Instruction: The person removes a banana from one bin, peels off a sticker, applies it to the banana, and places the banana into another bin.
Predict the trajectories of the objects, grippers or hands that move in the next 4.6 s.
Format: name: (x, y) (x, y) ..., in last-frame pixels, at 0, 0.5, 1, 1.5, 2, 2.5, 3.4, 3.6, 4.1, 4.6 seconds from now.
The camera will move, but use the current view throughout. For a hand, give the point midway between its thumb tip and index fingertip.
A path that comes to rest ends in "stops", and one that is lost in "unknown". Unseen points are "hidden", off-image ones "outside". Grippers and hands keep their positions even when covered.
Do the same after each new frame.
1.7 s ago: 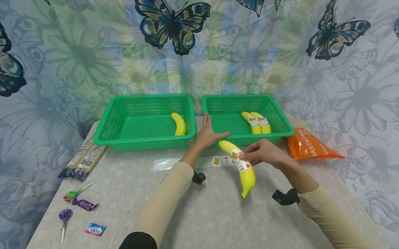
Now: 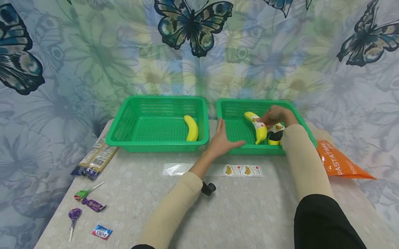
right hand: (253, 122) (256, 126) (255, 126) (256, 127) (261, 123) (257, 126) (244, 129) (240, 131) (232, 136) (226, 140)

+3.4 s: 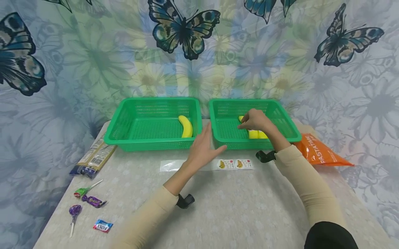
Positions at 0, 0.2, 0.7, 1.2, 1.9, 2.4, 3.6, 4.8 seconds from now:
left hand: (212, 132) (198, 133) (134, 125) (115, 127) unknown
right hand: (235, 125) (230, 127) (224, 132) (218, 135) (206, 134) (192, 128) (173, 113) (177, 124)

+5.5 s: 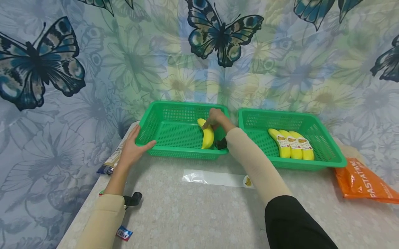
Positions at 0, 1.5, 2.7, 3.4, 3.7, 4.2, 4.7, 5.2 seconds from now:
yellow banana: (208, 133) (226, 134) (246, 206) (248, 214) stops
right hand: (201, 125) (220, 125) (237, 190) (238, 199) stops

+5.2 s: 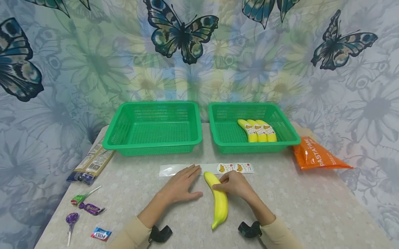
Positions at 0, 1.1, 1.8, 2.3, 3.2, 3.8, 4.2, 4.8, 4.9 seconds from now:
white banana label sticker: (226, 168) (226, 168) (226, 168) (223, 168) (233, 166) (229, 164) (228, 167) (226, 172) (224, 176)
right hand: (211, 186) (213, 179) (218, 168) (214, 166) (225, 160) (226, 160) (227, 163) (224, 167) (222, 170)

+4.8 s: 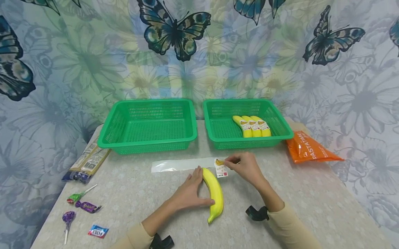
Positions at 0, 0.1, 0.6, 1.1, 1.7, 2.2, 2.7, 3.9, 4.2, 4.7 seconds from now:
white banana label sticker: (221, 167) (219, 171) (213, 182) (213, 186) stops
right hand: (219, 163) (217, 166) (210, 177) (210, 180) stops

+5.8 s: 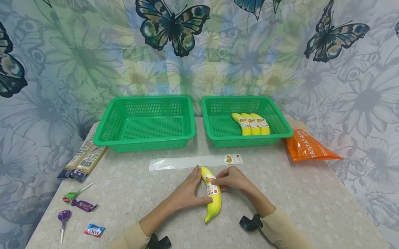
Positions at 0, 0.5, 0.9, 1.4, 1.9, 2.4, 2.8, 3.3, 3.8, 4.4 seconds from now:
yellow banana: (213, 194) (214, 193) (213, 193) (214, 193) (213, 194) (214, 194) (215, 194) (234, 187) (247, 145) (240, 116)
white banana label sticker: (211, 185) (212, 185) (211, 186) (212, 185) (211, 185) (212, 186) (213, 186) (230, 179) (243, 138) (238, 111)
left hand: (201, 183) (202, 178) (207, 158) (212, 131) (211, 123) stops
right hand: (208, 182) (208, 182) (207, 182) (209, 183) (208, 184) (207, 184) (209, 183) (225, 175) (238, 135) (233, 109)

